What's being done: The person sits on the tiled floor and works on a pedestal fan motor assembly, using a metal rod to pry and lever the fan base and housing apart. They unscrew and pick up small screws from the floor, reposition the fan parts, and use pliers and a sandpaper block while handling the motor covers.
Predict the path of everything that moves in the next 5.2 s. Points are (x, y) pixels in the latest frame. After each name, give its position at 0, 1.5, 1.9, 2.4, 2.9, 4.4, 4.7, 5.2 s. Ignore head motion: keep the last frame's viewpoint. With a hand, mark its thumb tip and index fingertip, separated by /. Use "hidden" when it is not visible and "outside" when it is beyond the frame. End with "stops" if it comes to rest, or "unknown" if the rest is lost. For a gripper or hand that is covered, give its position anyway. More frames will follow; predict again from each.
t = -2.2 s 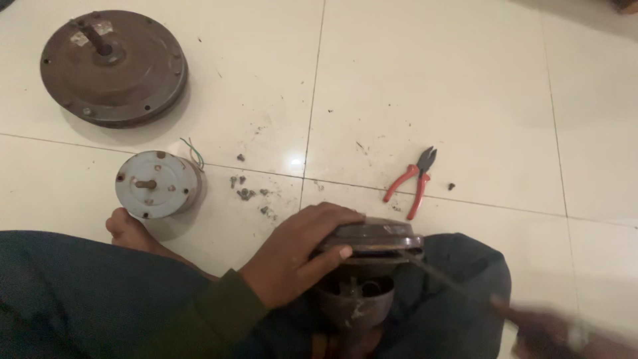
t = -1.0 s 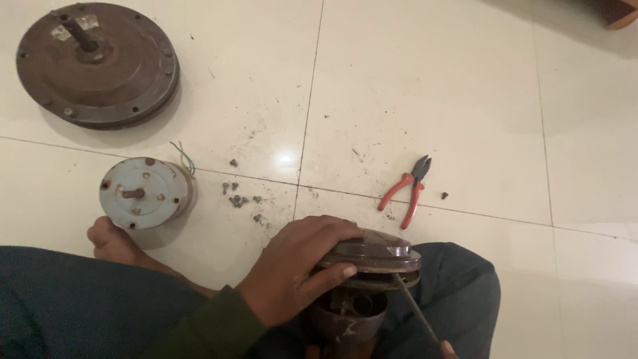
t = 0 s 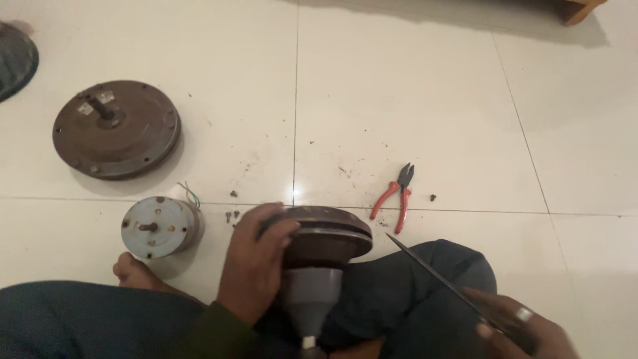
dark ceiling fan motor with downrod and canopy cups: (315, 265) (305, 227) (302, 196) (302, 184) (303, 198) stops
metal rod with loop handle: hidden (381, 194) (376, 155) (372, 132) (341, 298) (324, 305) (321, 300) (323, 305)
left hand: (288, 242)/(291, 224) (276, 187)/(274, 181) (268, 168)/(266, 163) (272, 153)/(268, 148) (251, 180)/(249, 173) (247, 181)/(248, 177) (242, 207)/(242, 199) (262, 242)/(269, 232)

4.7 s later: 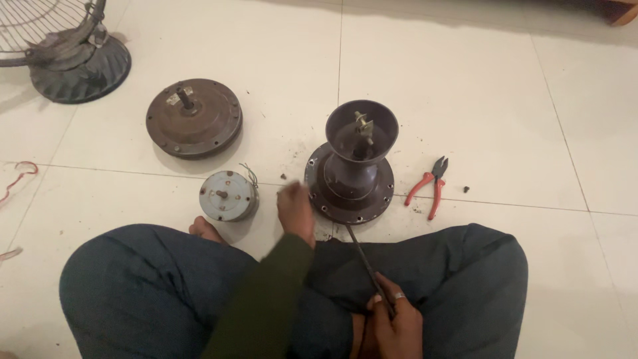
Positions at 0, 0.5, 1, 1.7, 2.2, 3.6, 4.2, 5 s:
dark ceiling fan motor with downrod and canopy cups: (351, 174) (353, 174) (352, 175) (344, 163) (350, 162) (327, 174) (333, 171) (335, 173)
metal rod with loop handle: (368, 266) (370, 269) (371, 270) (389, 242) (418, 206) (363, 205) (412, 197) (388, 170)
left hand: (303, 182)/(301, 177) (318, 213)/(324, 207) (324, 199)/(323, 195) (342, 209)/(342, 204) (326, 137)/(324, 127) (323, 139)/(316, 122) (303, 148)/(301, 145) (312, 147)/(305, 147)
right hand: (382, 297)/(380, 277) (382, 298)/(380, 276) (382, 298)/(381, 277) (390, 263)/(392, 241) (435, 225)/(419, 202) (374, 209)/(374, 205) (424, 206)/(436, 211) (381, 187)/(381, 188)

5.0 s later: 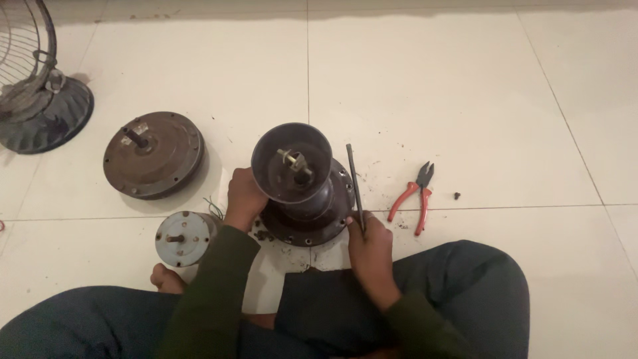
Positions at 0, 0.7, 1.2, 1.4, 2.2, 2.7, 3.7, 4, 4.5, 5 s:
dark ceiling fan motor with downrod and canopy cups: (306, 197) (313, 205) (315, 199) (313, 197) (309, 197) (303, 203) (305, 177) (309, 172) (314, 170) (316, 172)
metal rod with loop handle: (357, 194) (375, 194) (387, 218) (397, 226) (342, 304) (339, 300) (350, 256) (375, 226) (380, 191) (383, 212)
left hand: (272, 175)/(267, 175) (270, 208)/(266, 212) (325, 256)/(334, 247) (380, 297)/(398, 283) (265, 201)/(246, 180) (258, 189)/(250, 173) (265, 189)/(262, 184) (269, 177)/(264, 179) (275, 149)/(271, 132) (275, 150)/(279, 138)
right hand: (350, 215)/(352, 215) (362, 213)/(361, 214) (374, 236)/(363, 235) (385, 236)/(372, 239) (362, 330)/(357, 299) (357, 329)/(351, 306) (347, 282)/(354, 263) (386, 241)/(384, 227) (402, 190)/(392, 188) (398, 231)/(395, 216)

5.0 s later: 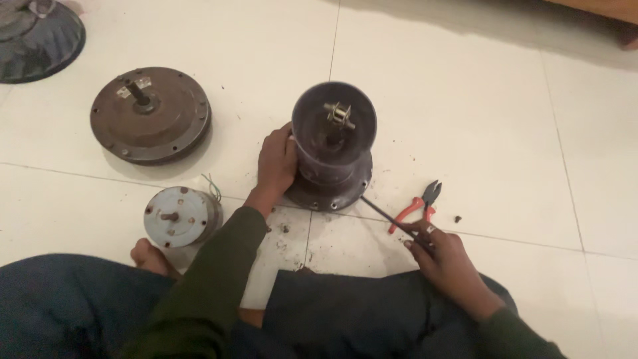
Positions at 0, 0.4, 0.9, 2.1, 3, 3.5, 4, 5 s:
dark ceiling fan motor with downrod and canopy cups: (330, 168) (321, 159) (313, 143) (306, 143) (307, 144) (307, 144) (301, 143) (291, 163)
metal rod with loop handle: (395, 222) (394, 206) (383, 209) (336, 228) (299, 270) (375, 237) (367, 224) (337, 231)
left hand: (292, 135)/(297, 123) (285, 138)/(286, 125) (282, 128)/(287, 117) (286, 185)/(283, 191) (252, 189)/(226, 181) (280, 149)/(255, 132) (294, 106)/(291, 105) (281, 132)/(282, 123)
right hand: (408, 245)/(406, 229) (399, 226)/(394, 217) (388, 227)/(385, 225) (346, 253)/(344, 241) (296, 302)/(293, 302) (378, 258)/(380, 235) (370, 245)/(370, 227) (344, 240)/(351, 241)

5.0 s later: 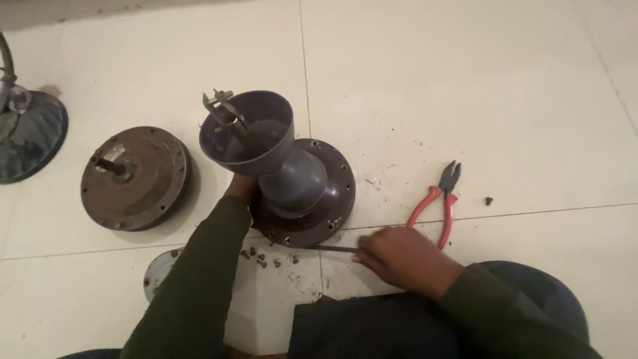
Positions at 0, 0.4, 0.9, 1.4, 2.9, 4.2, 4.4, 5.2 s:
dark ceiling fan motor with downrod and canopy cups: (291, 179) (286, 181) (284, 182) (288, 182) (267, 180) (292, 151) (293, 149) (320, 202)
metal rod with loop handle: (349, 250) (410, 238) (403, 219) (398, 230) (387, 212) (421, 162) (407, 156) (398, 156)
left hand: (268, 153)/(268, 140) (272, 145)/(276, 138) (261, 154)/(270, 150) (264, 154)/(272, 149) (275, 131)/(278, 122) (265, 122)/(262, 111) (258, 132)/(257, 133) (274, 204)/(276, 204)
right hand: (359, 260)/(368, 256) (423, 256)/(433, 261) (416, 237)/(425, 241) (406, 247)/(419, 262) (404, 223)/(417, 240) (411, 177)/(409, 192) (406, 172)/(412, 176) (367, 199)/(375, 181)

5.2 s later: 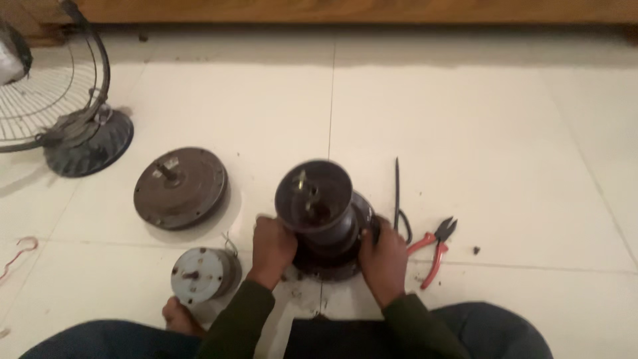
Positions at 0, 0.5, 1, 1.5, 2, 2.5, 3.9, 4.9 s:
dark ceiling fan motor with downrod and canopy cups: (325, 229) (328, 238) (325, 239) (332, 244) (336, 244) (339, 246) (339, 214) (339, 214)
left hand: (286, 226)/(287, 227) (300, 231)/(292, 222) (299, 232)/(294, 214) (302, 244)/(293, 222) (300, 229)/(290, 235) (288, 247)/(292, 252) (271, 221)/(278, 215) (163, 250)/(165, 236)
right hand: (365, 230)/(373, 217) (369, 242)/(376, 238) (374, 240)/(383, 239) (379, 244)/(386, 246) (379, 238)/(391, 238) (386, 265)/(395, 259) (394, 270)/(399, 257) (368, 298)/(372, 284)

